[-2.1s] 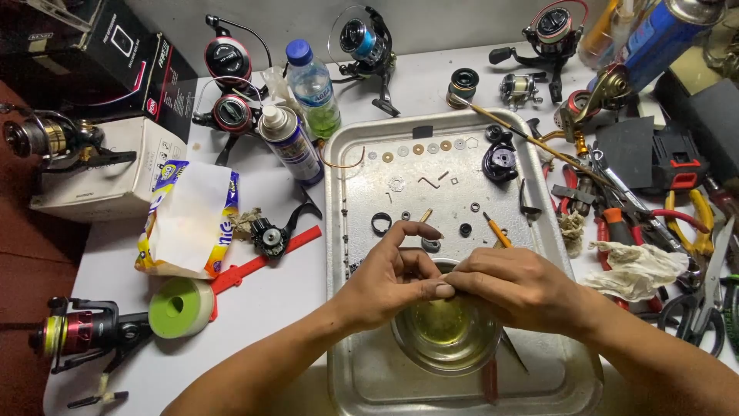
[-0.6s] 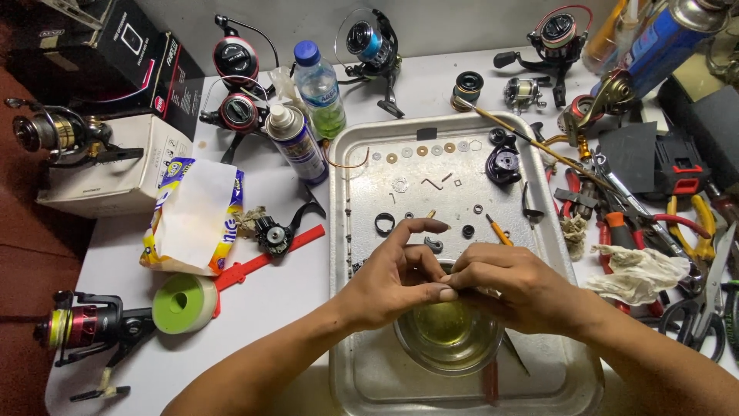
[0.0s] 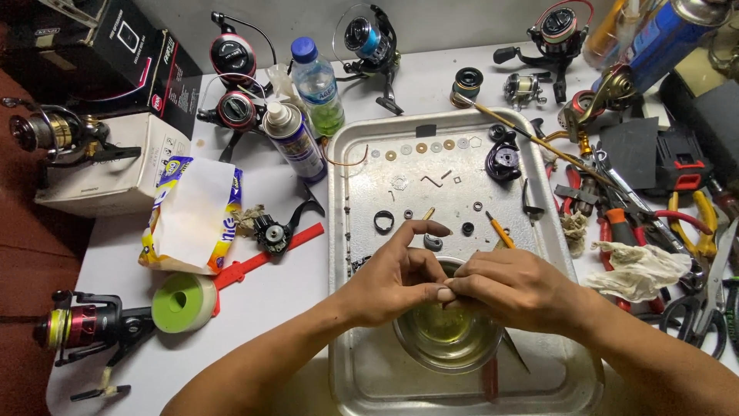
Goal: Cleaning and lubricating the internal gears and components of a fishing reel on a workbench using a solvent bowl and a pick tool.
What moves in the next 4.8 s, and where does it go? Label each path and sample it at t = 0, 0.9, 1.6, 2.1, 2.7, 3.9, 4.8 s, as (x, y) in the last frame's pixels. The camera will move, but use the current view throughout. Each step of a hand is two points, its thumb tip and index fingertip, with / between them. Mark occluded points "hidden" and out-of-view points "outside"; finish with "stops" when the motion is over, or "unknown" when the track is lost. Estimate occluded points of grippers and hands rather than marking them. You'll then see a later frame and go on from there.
small dark piece of sandpaper: hidden (463, 296) hidden hidden (464, 305) (464, 298) (461, 312)
right hand: (450, 294)/(450, 292) (443, 294)/(442, 287) (443, 305)/(449, 300) (450, 308)/(456, 308) (447, 310)/(461, 303) (457, 284)/(455, 285) (452, 298)/(440, 301)

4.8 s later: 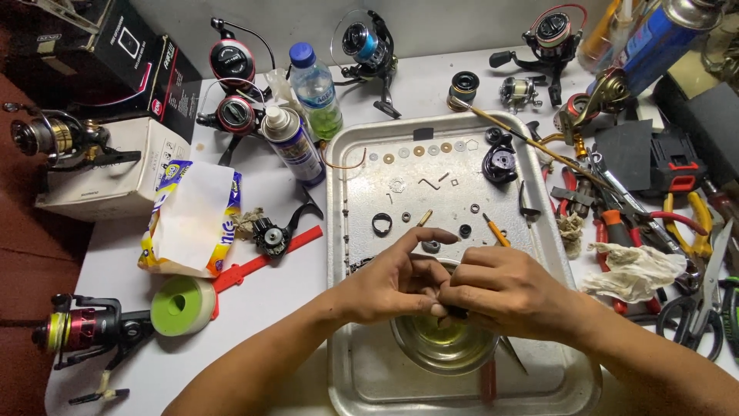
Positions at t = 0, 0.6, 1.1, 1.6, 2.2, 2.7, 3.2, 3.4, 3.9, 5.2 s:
small metal cylindrical sleeve: (438, 296) (439, 293) (447, 284) hidden hidden (440, 298) (439, 300) (439, 300) (438, 298) hidden
small dark piece of sandpaper: (457, 312) (466, 302) (469, 287) hidden hidden hidden (462, 317) (458, 322) (468, 313) hidden
left hand: (442, 312)/(455, 240) (438, 309)/(456, 243) (434, 276)/(439, 219) (442, 304)/(451, 236) (445, 319)/(460, 253) (443, 311)/(454, 248) (442, 313)/(455, 258) (446, 315)/(458, 256) (443, 314)/(452, 259) (449, 300)/(449, 229)
right hand: (448, 298)/(437, 301) (453, 311)/(439, 297) (456, 294)/(448, 282) (446, 303)/(445, 287) (444, 324)/(464, 313) (447, 316)/(449, 304) (445, 315)/(469, 315) (450, 304)/(451, 311) (464, 303)/(453, 310) (443, 291)/(449, 291)

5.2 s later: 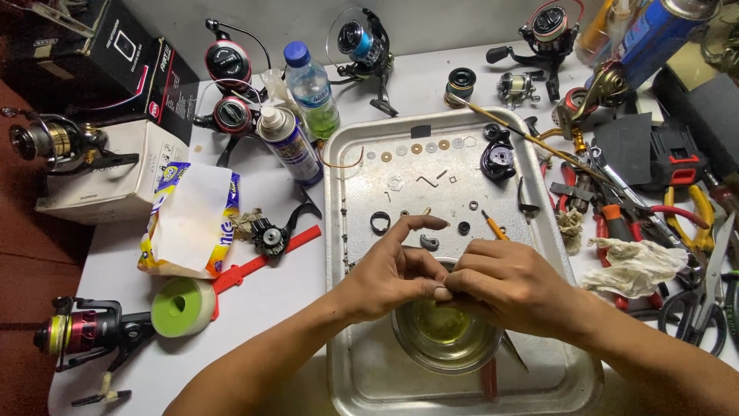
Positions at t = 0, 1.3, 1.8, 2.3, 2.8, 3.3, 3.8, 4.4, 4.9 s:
right hand: (440, 289)/(446, 289) (446, 294)/(447, 288) (444, 289)/(445, 282) (438, 296)/(457, 287) (445, 304)/(457, 295) (440, 297)/(457, 295) (448, 293)/(455, 292) (445, 279)/(453, 283) (436, 298)/(449, 289)

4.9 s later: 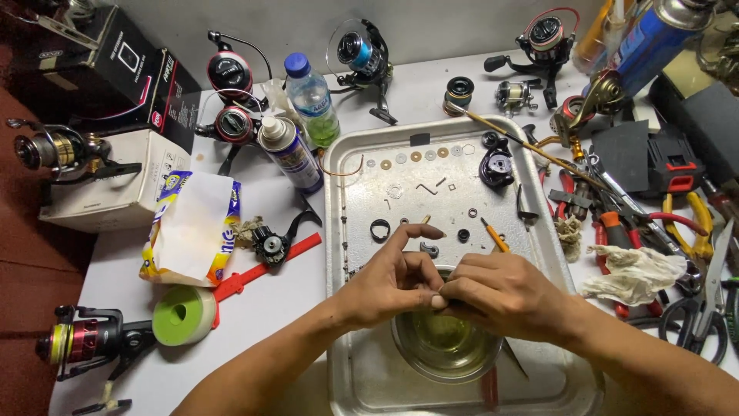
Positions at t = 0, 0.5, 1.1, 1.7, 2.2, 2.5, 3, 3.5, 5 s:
left hand: (442, 306)/(443, 241) (439, 300)/(436, 238) (445, 313)/(445, 250) (444, 308)/(442, 250) (446, 310)/(447, 251) (445, 309)/(445, 252) (443, 315)/(447, 259) (436, 284)/(441, 263) (439, 308)/(446, 243)
right hand: (435, 306)/(448, 296) (448, 294)/(452, 296) (443, 305)/(456, 307) (443, 303)/(454, 305) (438, 310)/(452, 308) (441, 307)/(456, 304) (444, 311)/(461, 313) (459, 299)/(452, 292) (448, 309)/(446, 298)

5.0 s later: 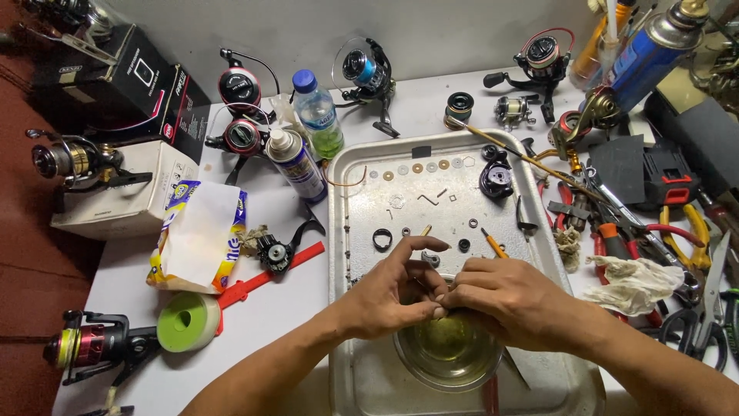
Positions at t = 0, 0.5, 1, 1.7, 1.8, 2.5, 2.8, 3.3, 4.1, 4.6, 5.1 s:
left hand: (440, 315)/(448, 251) (441, 309)/(445, 245) (442, 317)/(452, 257) (445, 322)/(451, 265) (442, 317)/(447, 265) (444, 316)/(446, 260) (444, 314)/(446, 259) (442, 306)/(442, 251) (448, 308)/(441, 227) (445, 309)/(438, 225) (441, 305)/(435, 219)
right hand: (450, 316)/(448, 306) (447, 309)/(449, 298) (444, 317)/(463, 313) (437, 329)/(463, 317) (444, 321)/(457, 312) (446, 315)/(454, 312) (447, 312)/(455, 310) (449, 300)/(456, 305) (450, 300)/(457, 303) (453, 295)/(463, 304) (452, 301)/(458, 306)

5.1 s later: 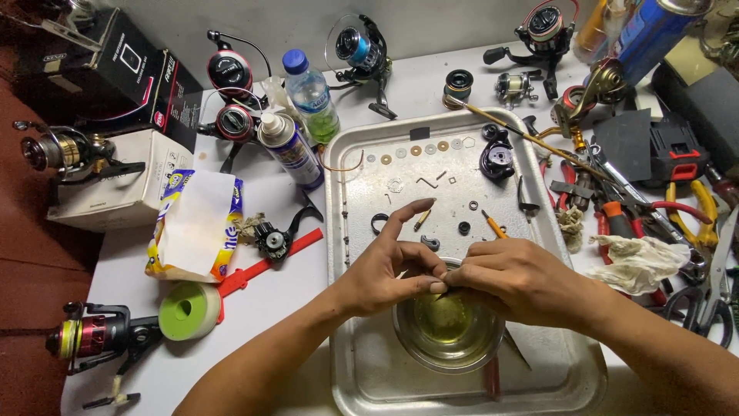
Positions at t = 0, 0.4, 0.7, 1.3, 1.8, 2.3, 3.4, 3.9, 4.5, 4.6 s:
small dark piece of sandpaper: hidden hidden hidden hidden (460, 294) (460, 295) (474, 247) (457, 254) (427, 291) (428, 292)
left hand: (440, 289)/(433, 202) (443, 284)/(424, 196) (441, 289)/(426, 198) (439, 285)/(427, 202) (444, 286)/(434, 209) (444, 290)/(441, 217) (424, 270)/(429, 222) (425, 268)/(428, 234) (444, 295)/(437, 274) (444, 291)/(435, 274)
right hand: (451, 286)/(458, 291) (448, 280)/(456, 284) (448, 282)/(447, 285) (451, 278)/(450, 282) (455, 283)/(455, 285) (455, 284)/(458, 288) (482, 245)/(475, 236) (469, 255)/(461, 246) (445, 287)/(453, 292) (444, 289)/(451, 289)

